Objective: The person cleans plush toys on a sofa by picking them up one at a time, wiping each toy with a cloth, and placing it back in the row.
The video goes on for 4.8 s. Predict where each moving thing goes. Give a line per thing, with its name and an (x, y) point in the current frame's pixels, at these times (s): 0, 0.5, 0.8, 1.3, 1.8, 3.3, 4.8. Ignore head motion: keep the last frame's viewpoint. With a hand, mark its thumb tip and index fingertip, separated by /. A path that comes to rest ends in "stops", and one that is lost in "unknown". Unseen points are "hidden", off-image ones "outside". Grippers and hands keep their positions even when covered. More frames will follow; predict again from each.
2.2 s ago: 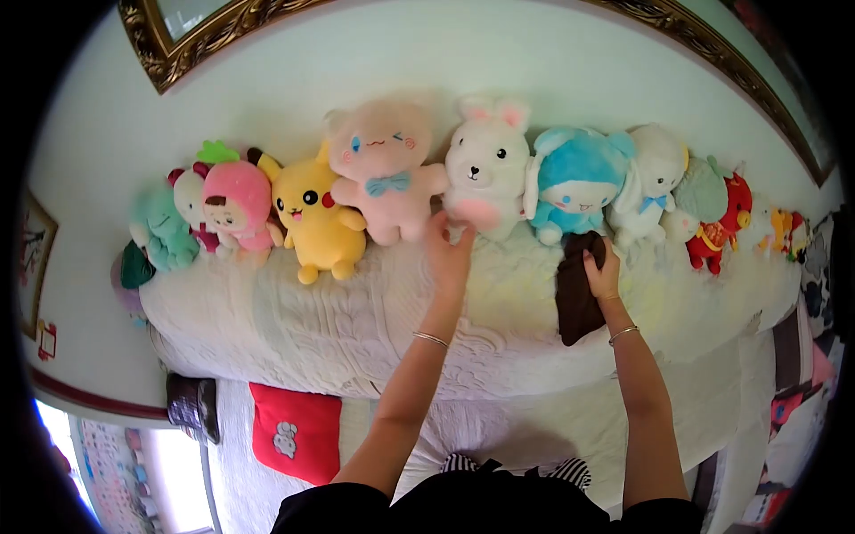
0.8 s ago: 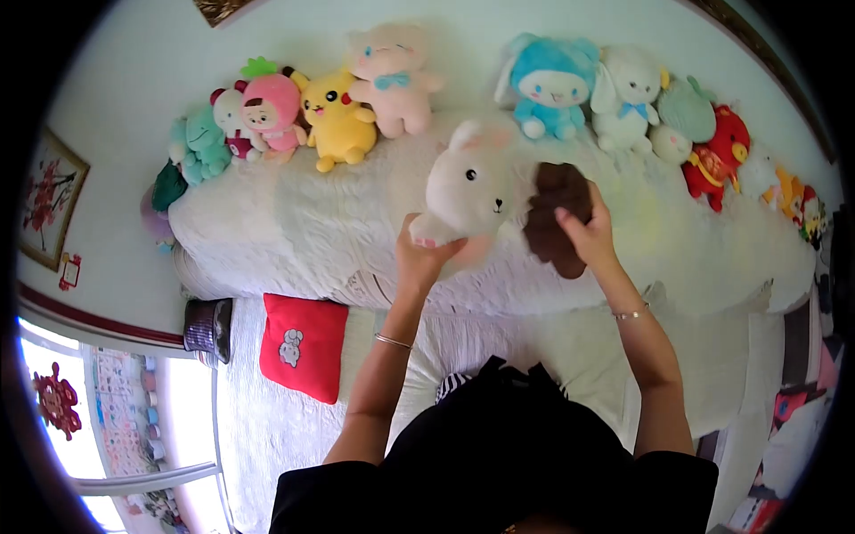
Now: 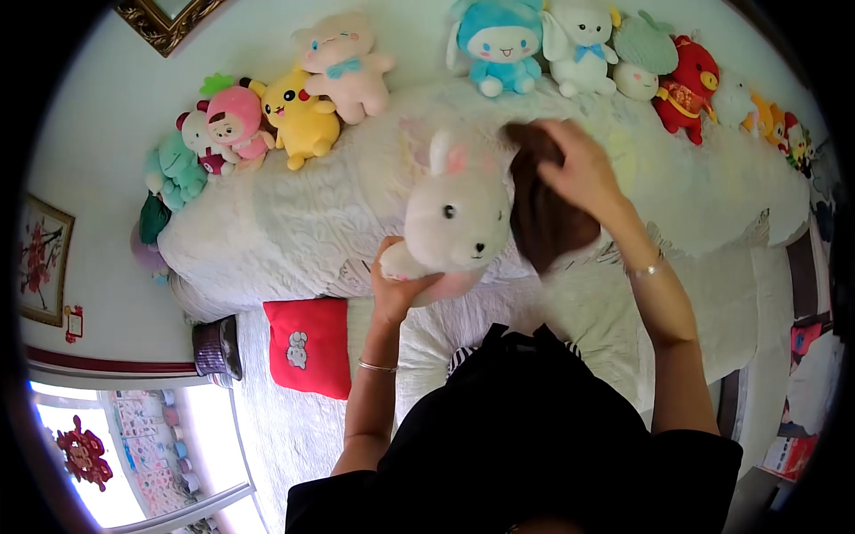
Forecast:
brown cloth: (544, 203) (514, 244) (454, 227) (528, 251) (535, 206) (496, 239) (543, 160)
white rabbit plush: (452, 224) (434, 202) (439, 179) (415, 180) (457, 208) (407, 179) (440, 211)
left hand: (442, 271)/(416, 244) (436, 249)/(416, 223) (440, 231)/(405, 213) (424, 227)/(394, 210) (427, 254)/(427, 223) (402, 217)/(411, 197) (457, 250)/(461, 212)
right hand: (543, 162)/(538, 126) (521, 203)/(513, 161) (465, 244)/(453, 191) (519, 223)/(513, 188) (534, 183)/(518, 142) (515, 234)/(508, 201) (530, 143)/(530, 120)

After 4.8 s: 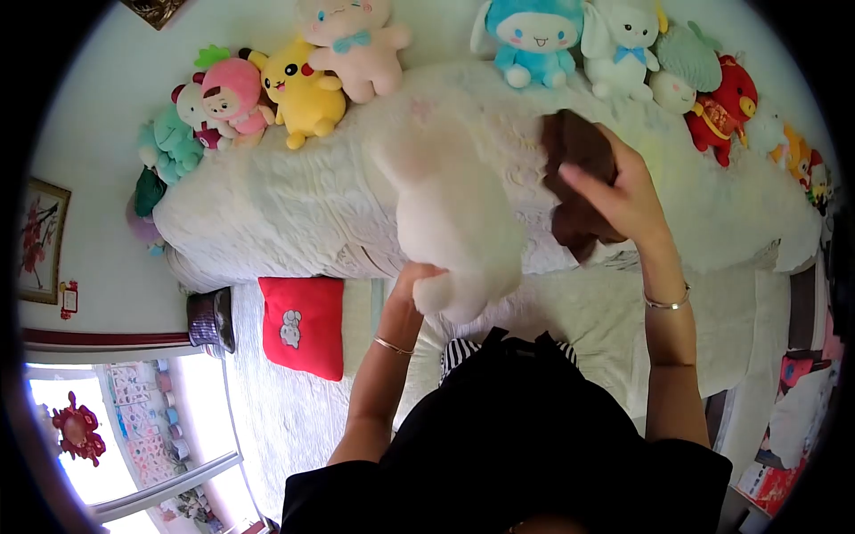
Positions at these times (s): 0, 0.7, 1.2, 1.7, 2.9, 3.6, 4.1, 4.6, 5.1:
brown cloth: (577, 184) (527, 247) (541, 245) (497, 179) (486, 119) (474, 126) (474, 126) (478, 132) (479, 132)
white rabbit plush: (452, 220) (417, 235) (390, 200) (452, 77) (441, 25) (446, 30) stops
left hand: (466, 269)/(473, 219) (441, 261)/(433, 218) (423, 233)/(402, 202) (458, 128)/(411, 112) (446, 80)/(397, 51) (436, 88)/(407, 64) (438, 93)/(412, 77) (431, 93)/(407, 72) (431, 97)/(413, 72)
right hand: (566, 164)/(568, 134) (509, 216)/(502, 185) (534, 248)/(520, 184) (488, 154)/(489, 102) (477, 84)/(484, 46) (479, 98)/(481, 81) (479, 102)/(479, 84) (486, 107)/(486, 92) (487, 104)/(486, 90)

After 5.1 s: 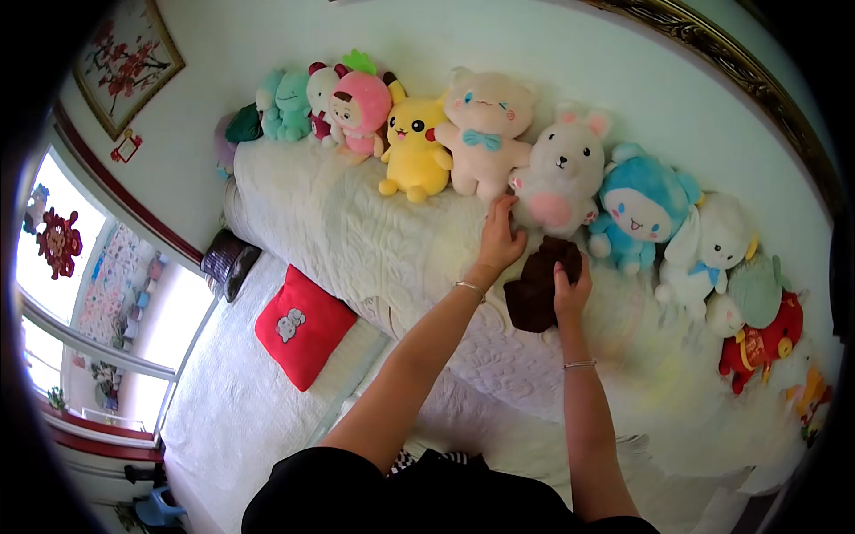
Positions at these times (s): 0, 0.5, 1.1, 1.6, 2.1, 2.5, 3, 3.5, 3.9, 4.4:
brown cloth: (540, 284) (533, 282) (531, 280) (515, 291) (407, 338) (471, 296) (457, 329) (359, 370) (397, 389) (401, 353)
pale pink bear plush with blue bow tie: (484, 132) (484, 132) (489, 135) (399, 197) (404, 305) (380, 325) (363, 318) (373, 275) (353, 244) (371, 263)
left hand: (519, 229)/(517, 199) (460, 191)/(448, 173) (483, 183)/(458, 143) (394, 256)/(396, 227) (381, 345)/(384, 310) (344, 361)/(358, 333) (328, 355)/(356, 322) (357, 337)/(363, 305) (359, 297)/(359, 275) (362, 328)/(371, 297)
right hand: (561, 264)/(567, 250) (553, 258)/(563, 246) (552, 257)/(566, 245) (530, 268)/(537, 257) (423, 314)/(427, 286) (479, 260)/(492, 241) (465, 284)/(478, 264) (361, 345)/(368, 314) (399, 363)/(406, 340) (408, 347)/(422, 321)

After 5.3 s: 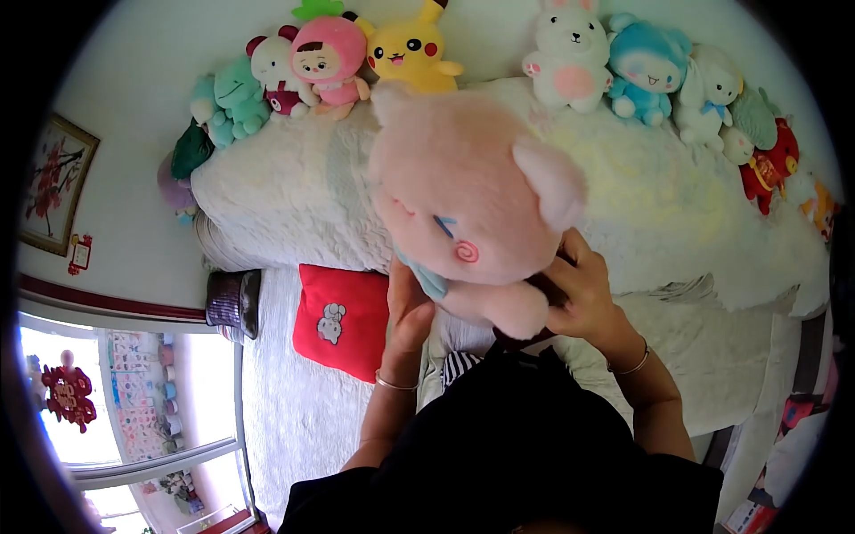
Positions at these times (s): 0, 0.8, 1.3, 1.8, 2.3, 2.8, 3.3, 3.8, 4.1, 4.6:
brown cloth: (537, 307) (539, 270) (556, 209) (547, 245) (509, 314) (520, 218) (522, 143) (510, 154) (508, 153) (513, 159)
pale pink bear plush with blue bow tie: (470, 214) (442, 241) (442, 263) (408, 216) (393, 189) (449, 77) (482, 22) (484, 27) stops
left hand: (438, 275)/(386, 232) (484, 307)/(481, 296) (468, 295)/(458, 288) (396, 261)/(435, 229) (404, 243)/(417, 206) (504, 129)/(422, 100) (517, 61)/(442, 35) (517, 69)/(451, 42) (517, 70)/(456, 39) (492, 67)/(499, 46)
right hand: (528, 294)/(514, 248) (535, 226)/(530, 189) (542, 166)/(530, 131) (532, 249)/(534, 217) (507, 310)/(496, 282) (512, 189)/(513, 129) (513, 106)/(520, 67) (507, 113)/(522, 72) (509, 115)/(521, 74) (508, 116)/(515, 90)

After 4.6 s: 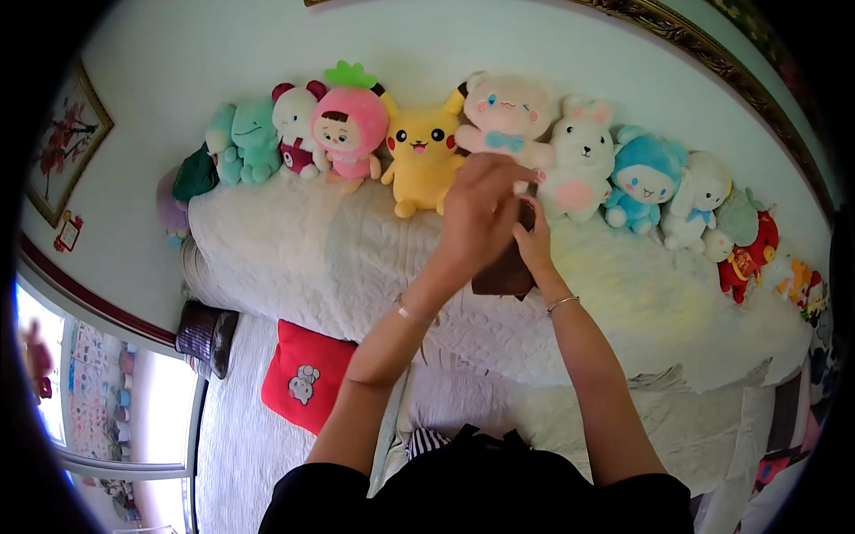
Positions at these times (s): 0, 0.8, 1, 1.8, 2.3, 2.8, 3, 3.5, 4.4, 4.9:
yellow Pikachu plush: (423, 156) (423, 156) (423, 156) (423, 156) (423, 156) (422, 156) (420, 157) (410, 171) (368, 202) (386, 294)
pink fruit-hood doll plush: (350, 132) (350, 132) (350, 132) (343, 126) (425, 164) stops
left hand: (515, 196)/(526, 178) (391, 480)/(422, 530) (362, 338)/(378, 339) (367, 132)/(368, 95) (412, 184)/(394, 169) (425, 181)/(407, 171) (421, 180)/(407, 171) (401, 192)/(395, 178) (341, 225)/(330, 202) (375, 325)/(376, 297)
right hand: (509, 222)/(520, 196) (509, 227)/(517, 198) (508, 227)/(516, 201) (509, 227)/(514, 206) (510, 228)/(515, 208) (508, 228)/(513, 207) (509, 228)/(517, 196) (508, 229)/(516, 193) (507, 228)/(517, 205) (501, 232)/(512, 214)

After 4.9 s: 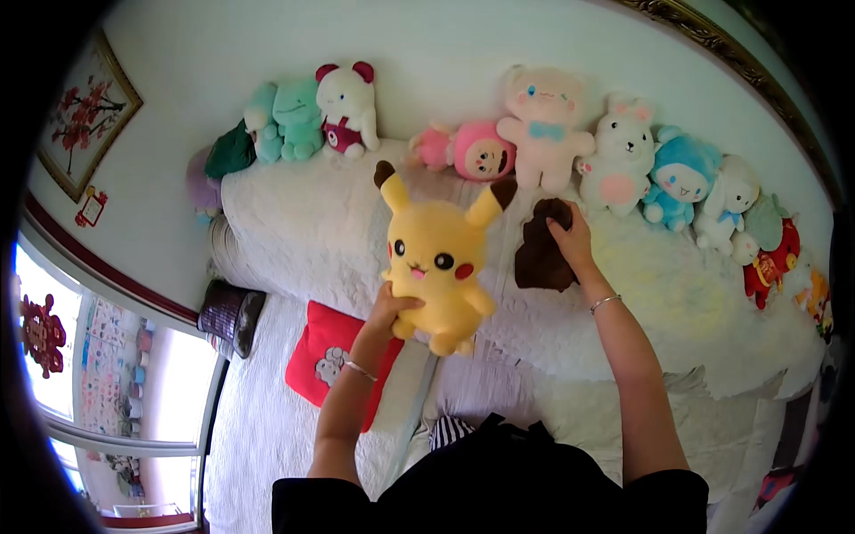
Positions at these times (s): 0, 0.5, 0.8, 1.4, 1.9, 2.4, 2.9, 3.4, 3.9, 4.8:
brown cloth: (544, 247) (546, 338) (552, 355) (603, 294) (542, 361) (583, 312) (565, 370) (543, 367) (567, 370) (589, 348)
yellow Pikachu plush: (438, 271) (483, 293) (498, 307) (496, 319) (475, 321) (504, 311) (505, 298) (486, 276) (485, 299) (512, 347)
left hand: (422, 303)/(424, 276) (485, 330)/(478, 302) (497, 340)/(480, 313) (471, 348)/(453, 317) (473, 356)/(447, 326) (495, 338)/(473, 316) (491, 330)/(468, 309) (481, 306)/(475, 293) (467, 322)/(484, 303) (479, 366)/(501, 341)
right hand: (548, 219)/(558, 203) (561, 280)/(560, 254) (567, 294)/(563, 270) (575, 274)/(567, 253) (542, 328)/(537, 296) (571, 313)/(567, 285) (561, 334)/(562, 316) (543, 372)/(547, 341) (557, 358)/(561, 339) (582, 336)/(578, 307)

